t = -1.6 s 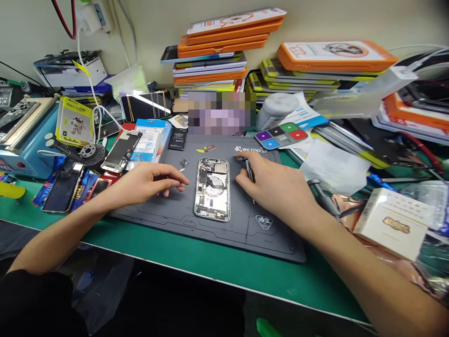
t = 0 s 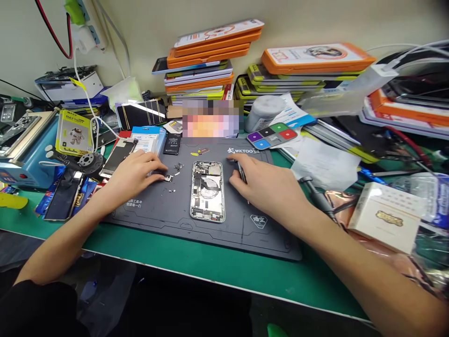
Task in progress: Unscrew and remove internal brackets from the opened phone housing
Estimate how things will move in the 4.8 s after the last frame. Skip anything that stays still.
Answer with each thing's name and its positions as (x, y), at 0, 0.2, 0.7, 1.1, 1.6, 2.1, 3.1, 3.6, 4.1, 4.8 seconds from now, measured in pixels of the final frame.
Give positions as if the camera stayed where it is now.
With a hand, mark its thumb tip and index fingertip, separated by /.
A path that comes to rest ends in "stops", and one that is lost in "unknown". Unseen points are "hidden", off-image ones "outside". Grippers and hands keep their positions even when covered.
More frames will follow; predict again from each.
small metal bracket: (178, 167) (178, 167) (178, 167) (180, 163) (179, 154) (194, 177) (199, 201) hidden hidden hidden
left hand: (165, 177)/(166, 171) (165, 176)/(164, 173) (161, 169)/(166, 166) (175, 166)/(181, 163) (175, 154)/(173, 154) (191, 181)/(190, 177) (201, 209)/(200, 199) (201, 210)/(202, 203) (197, 207)/(203, 205) (200, 208)/(201, 203)

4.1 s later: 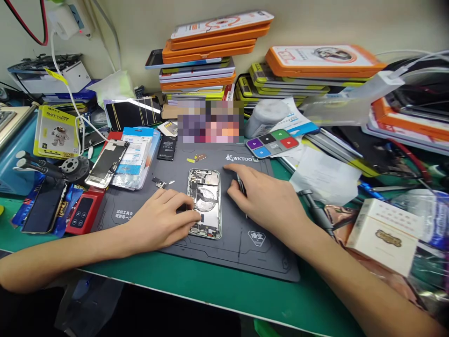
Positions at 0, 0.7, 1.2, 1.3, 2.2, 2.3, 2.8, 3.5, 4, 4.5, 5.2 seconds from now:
gray precision screwdriver: (241, 186) (241, 187) (241, 187) (242, 186) (249, 173) (246, 183) (217, 224) (216, 228) (210, 231) stops
left hand: (192, 222)/(198, 219) (196, 224)/(196, 217) (194, 220)/(196, 216) (193, 220)/(196, 217) (195, 232)/(194, 219) (195, 234)/(194, 219) (196, 232)/(183, 226) stops
right hand: (235, 181)/(227, 168) (235, 181)/(228, 168) (235, 182)/(228, 168) (236, 182)/(228, 169) (250, 182)/(239, 156) (243, 192)/(232, 164) (216, 217)/(203, 214) (221, 217)/(201, 216) (212, 219)/(200, 215) stops

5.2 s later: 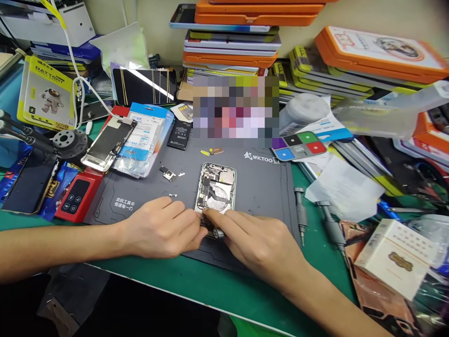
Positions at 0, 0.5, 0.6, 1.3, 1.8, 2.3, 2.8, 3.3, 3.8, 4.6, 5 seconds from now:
gray precision screwdriver: (218, 233) (217, 232) (216, 232) (211, 226) (213, 221) (277, 187) (271, 186) (205, 197) (208, 156) (209, 150) (193, 160)
left hand: (204, 230)/(190, 225) (204, 230)/(190, 224) (203, 229)/(191, 223) (197, 234)/(195, 215) (195, 234)/(197, 212) (197, 240)/(198, 213) (195, 242)/(195, 214) stops
right hand: (223, 219)/(208, 214) (226, 219)/(208, 215) (226, 219)/(207, 216) (223, 216)/(207, 217) (219, 212)/(206, 208) (265, 187)/(285, 147) (255, 185)/(281, 159) (204, 195)/(222, 190) (208, 150)/(220, 150) (218, 135)/(221, 122) (188, 165)/(184, 159)

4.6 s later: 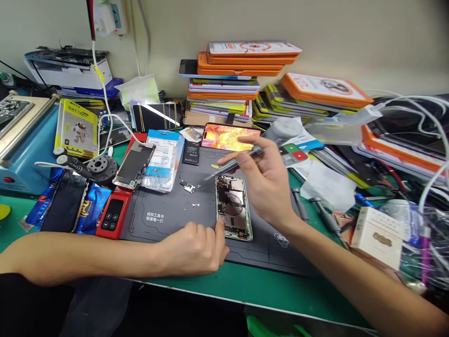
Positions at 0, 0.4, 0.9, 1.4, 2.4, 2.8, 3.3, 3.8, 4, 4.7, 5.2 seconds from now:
gray precision screwdriver: (233, 164) (217, 173) (209, 178) (219, 177) (256, 180) (246, 181) (237, 185) (261, 202) (250, 210) stops
right hand: (241, 152)/(240, 143) (214, 177)/(208, 173) (206, 181)/(200, 176) (214, 181)/(209, 178) (251, 166)/(248, 158) (251, 178)/(250, 171) (241, 187)/(236, 178) (257, 192)/(262, 166) (245, 205)/(248, 180) (245, 205)/(246, 183) (244, 206)/(245, 185)

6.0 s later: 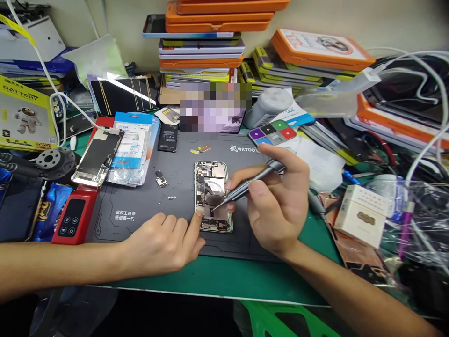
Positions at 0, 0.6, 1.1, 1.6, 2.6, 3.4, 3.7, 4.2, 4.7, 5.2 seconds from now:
gray precision screwdriver: (247, 185) (223, 206) (216, 208) (220, 210) (223, 206) (225, 206) (223, 205) (220, 209) (218, 208) (241, 198)
right hand: (251, 183)/(257, 153) (222, 213)/(225, 197) (217, 215)/(221, 199) (231, 223)/(217, 206) (235, 214)/(221, 198) (235, 213)/(217, 199) (231, 212)/(215, 197) (228, 216)/(208, 203) (231, 215)/(208, 207) (236, 200)/(233, 177)

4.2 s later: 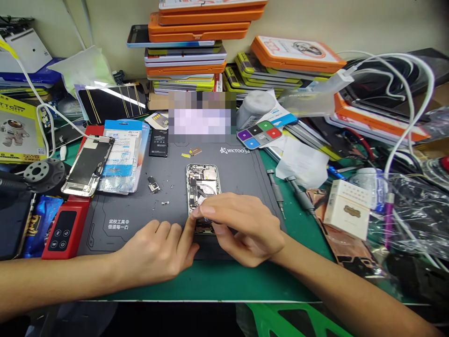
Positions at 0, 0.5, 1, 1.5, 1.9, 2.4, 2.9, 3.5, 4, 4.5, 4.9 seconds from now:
gray precision screwdriver: (207, 216) (205, 216) (223, 206) (249, 187) (229, 184) stops
gray precision screwdriver: (276, 192) (276, 192) (276, 192) (276, 192) (276, 192) (276, 192) (285, 155) (276, 181) (281, 183) stops
dark gray precision screwdriver: (302, 198) (302, 198) (302, 198) (302, 198) (302, 198) (302, 198) (302, 198) (302, 198) (302, 197) (272, 159) (258, 152)
right hand: (220, 221)/(197, 210) (222, 219)/(197, 214) (226, 204)/(219, 183) (241, 167)/(239, 152) (276, 161)/(288, 169) (259, 182)/(282, 191) (267, 159)/(280, 167) (266, 168)/(277, 179) (287, 183)/(288, 177) (275, 154)/(260, 145) (246, 163)/(255, 146)

